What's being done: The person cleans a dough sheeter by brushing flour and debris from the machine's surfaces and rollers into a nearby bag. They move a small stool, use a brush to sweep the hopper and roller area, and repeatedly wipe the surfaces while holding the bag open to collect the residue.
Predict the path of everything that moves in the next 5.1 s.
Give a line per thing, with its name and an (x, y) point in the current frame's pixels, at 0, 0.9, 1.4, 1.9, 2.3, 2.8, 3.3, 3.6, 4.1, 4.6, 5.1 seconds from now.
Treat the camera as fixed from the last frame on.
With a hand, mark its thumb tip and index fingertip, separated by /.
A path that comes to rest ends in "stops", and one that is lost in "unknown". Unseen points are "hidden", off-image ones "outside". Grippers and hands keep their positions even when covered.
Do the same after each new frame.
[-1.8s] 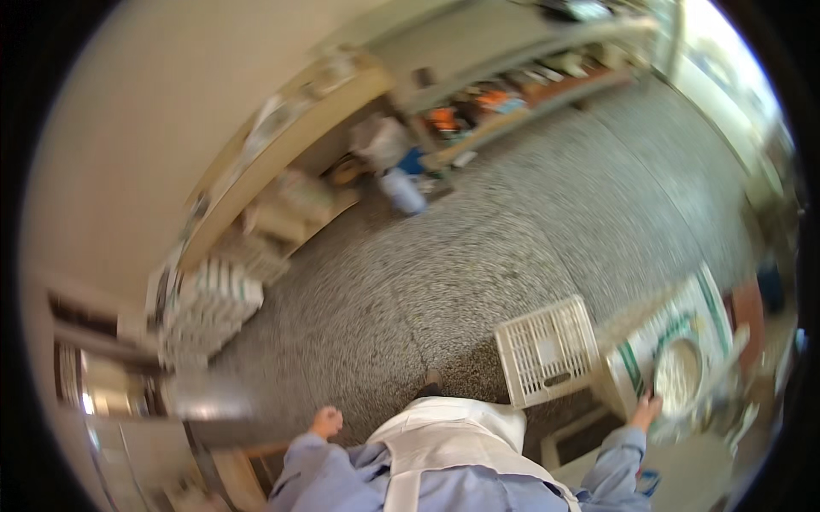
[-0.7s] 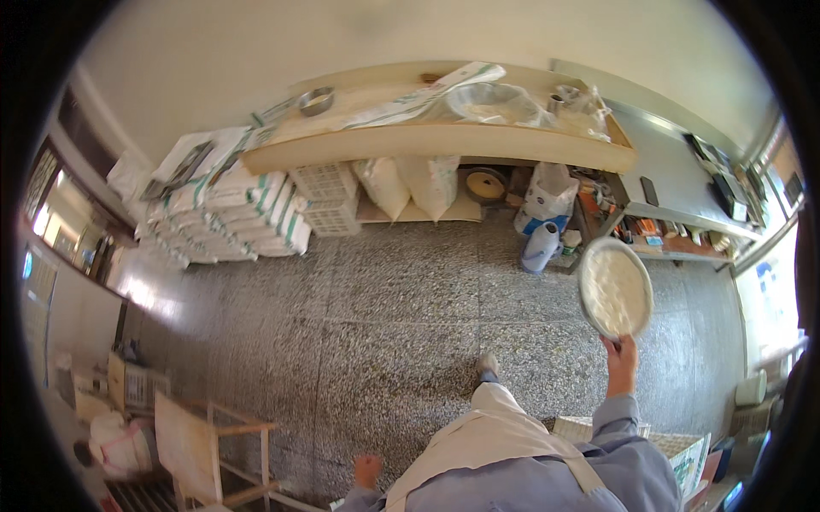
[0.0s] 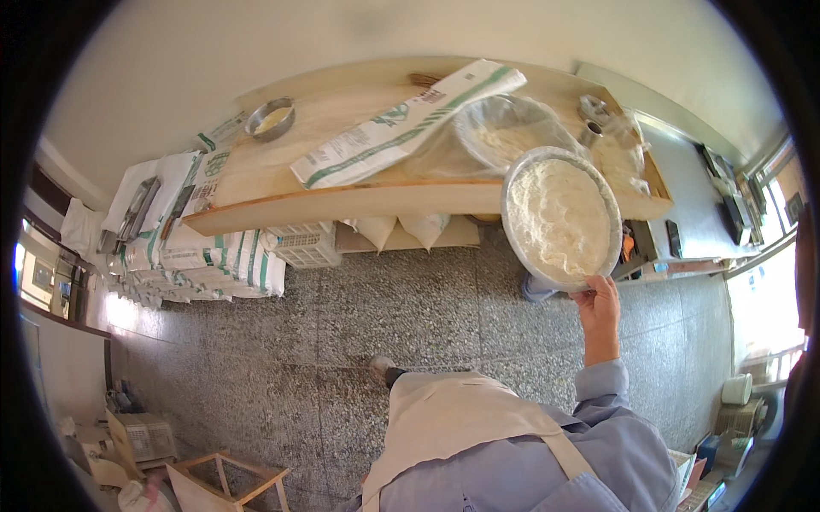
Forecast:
metal bowl of white flour: (561, 219) (393, 88) (365, 86) (365, 86) (365, 86) hidden hidden hidden hidden hidden hidden
left hand: (373, 458)/(375, 463) (350, 388)/(351, 390) (328, 359)/(335, 365) (293, 350)/(291, 347) (326, 300)/(325, 303) (434, 317)/(434, 316) (571, 310)/(571, 308) (606, 277)/(605, 277) (638, 300)/(632, 297) (689, 310)/(688, 310) (714, 355)/(713, 352)
right hand: (590, 277)/(588, 268) (412, 100)/(414, 102) (402, 84)/(400, 87) (441, 141)/(445, 150) (571, 286)/(569, 294) unknown

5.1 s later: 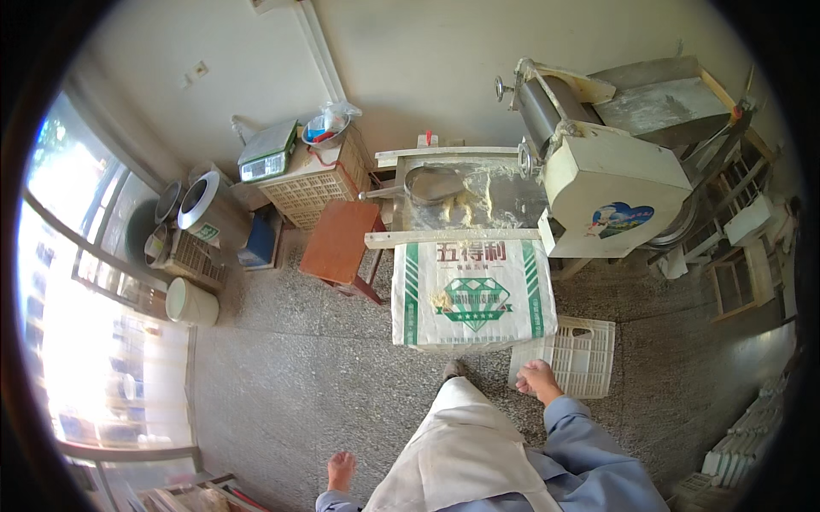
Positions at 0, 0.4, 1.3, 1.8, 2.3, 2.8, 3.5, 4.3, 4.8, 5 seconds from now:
small reddish wooden stool: (341, 243) (341, 243) (341, 243) (341, 243) (338, 246) (305, 258) (295, 225) stops
yellow-bristled hand brush: hidden hidden (294, 132) (294, 132) (294, 132) (294, 132) (294, 132) (296, 142) (282, 108) (280, 92)
left hand: (349, 455)/(354, 462) (334, 392)/(332, 401) (256, 331)/(258, 341) (287, 266)/(289, 276) (313, 231)/(326, 249) (276, 242)/(282, 256) (262, 212)/(262, 217) (296, 153)/(299, 157) (279, 121)/(281, 119) (272, 104)/(272, 103)
right hand: (521, 370)/(524, 366) (518, 335)/(525, 337) (369, 296)/(379, 296) (346, 291)/(361, 278) (338, 301)/(354, 298) (325, 288)/(338, 285) (364, 230)/(374, 223) (353, 176)/(358, 178) (346, 168)/(353, 170) (344, 165)/(352, 165)

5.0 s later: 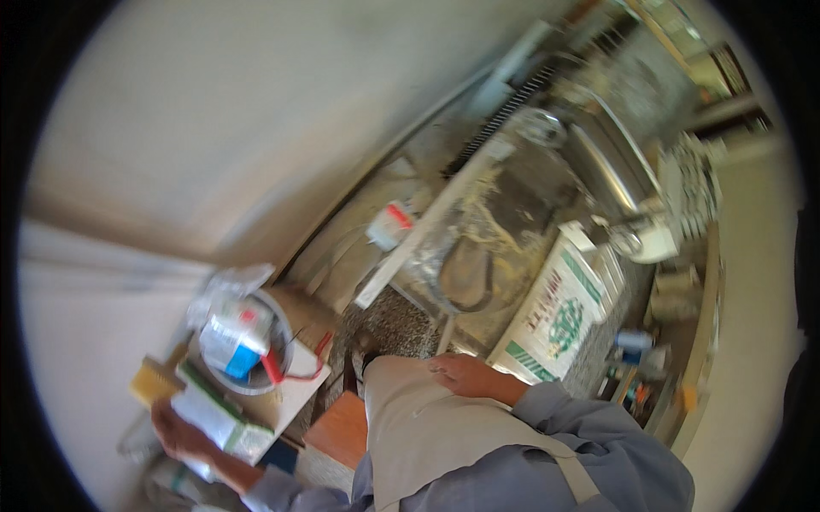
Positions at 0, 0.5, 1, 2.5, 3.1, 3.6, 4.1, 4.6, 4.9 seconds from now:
yellow-bristled hand brush: (156, 385) (488, 343) (522, 343) (545, 250) (546, 151) (550, 158) (584, 198) (574, 185) (563, 186)
left hand: (165, 404)/(159, 398) (443, 351)/(446, 349) (450, 353)/(432, 334) (363, 269)/(358, 275) (358, 276)/(357, 283) stops
right hand: (440, 380)/(433, 365) (499, 371)/(501, 338) (515, 370)/(512, 359) (555, 265)/(564, 258) (548, 154)/(559, 156) (553, 162)/(565, 165) (586, 200)/(594, 203) (578, 191)/(587, 195) (567, 197)/(577, 190)

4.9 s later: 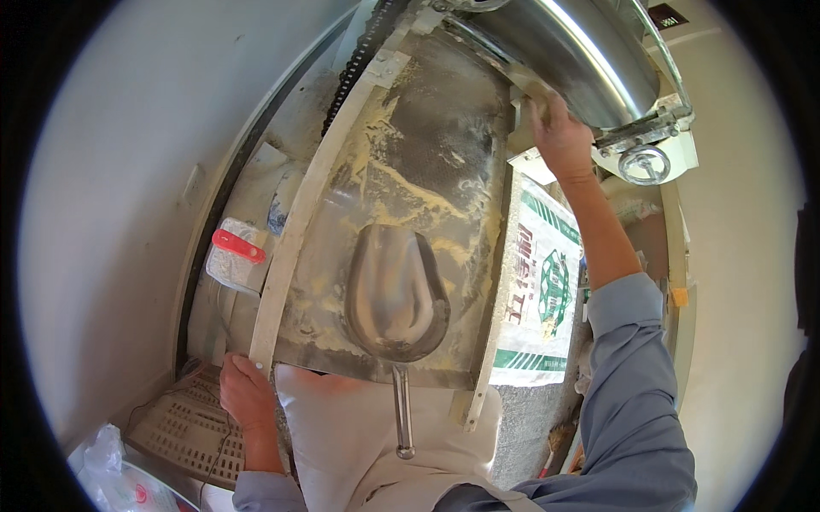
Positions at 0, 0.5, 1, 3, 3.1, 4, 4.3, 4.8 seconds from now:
yellow-bristled hand brush: (529, 84) (528, 84) (463, 33) (414, 205) stops
right hand: (530, 107)/(544, 92) (531, 91)/(545, 92) (472, 47)/(486, 41) (437, 171)/(449, 148) (440, 152)/(454, 128) (486, 73)/(495, 40) (502, 78)/(502, 48) (541, 111)/(550, 84)

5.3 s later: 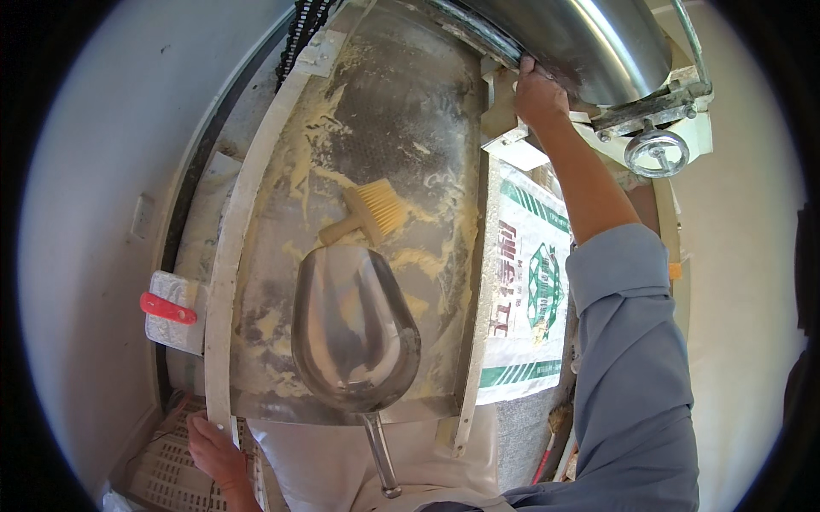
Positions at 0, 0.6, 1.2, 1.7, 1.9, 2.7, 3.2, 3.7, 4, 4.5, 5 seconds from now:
yellow-bristled hand brush: (366, 214) (366, 214) (366, 214) (366, 214) (366, 214) (366, 214) (377, 150) outside outside (524, 72) (517, 75)
right hand: (520, 84)/(527, 55) (522, 90)/(537, 64) (520, 100)/(549, 93) (511, 113)/(549, 89) (526, 112)/(563, 96) (402, 251)/(391, 241) (368, 179)/(352, 163) (440, 30)/(425, 12) (454, 40)/(443, 20) (524, 84)/(519, 69) (518, 83)/(523, 74)

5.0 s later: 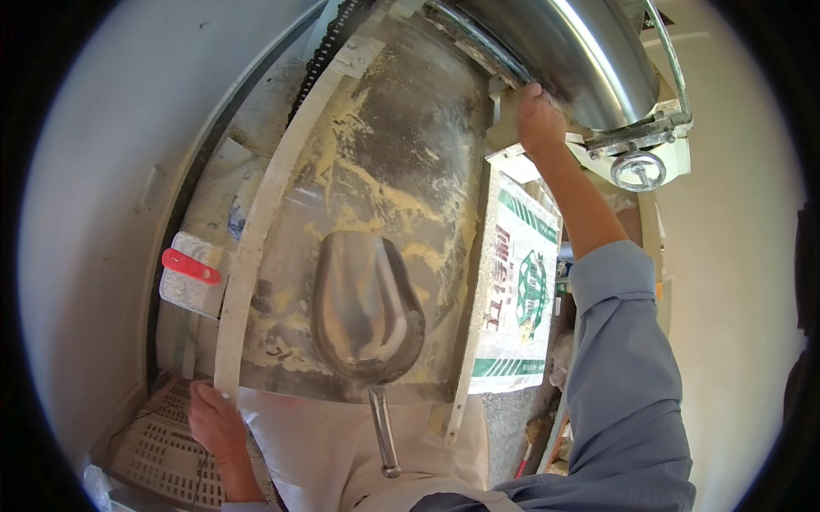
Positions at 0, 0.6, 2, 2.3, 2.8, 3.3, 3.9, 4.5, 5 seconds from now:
yellow-bristled hand brush: (524, 97) (514, 110) (527, 88) (518, 83) (537, 108) (477, 40) (505, 189) (544, 411) (467, 436)
left hand: (203, 383)/(213, 390) (202, 384)/(211, 390) (202, 385)/(213, 391) (203, 386)/(214, 392) (204, 386)/(214, 392) (203, 385)/(214, 392) (200, 379)/(207, 386) (216, 379)/(187, 366) (199, 360)/(181, 351)
right hand: (525, 104)/(529, 96) (514, 136)/(510, 123) (536, 106)/(534, 95) (535, 106)/(532, 94) (544, 119)/(549, 109) (500, 62)/(491, 43) (531, 219)/(523, 190) (568, 409)/(573, 398) (482, 428)/(493, 418)

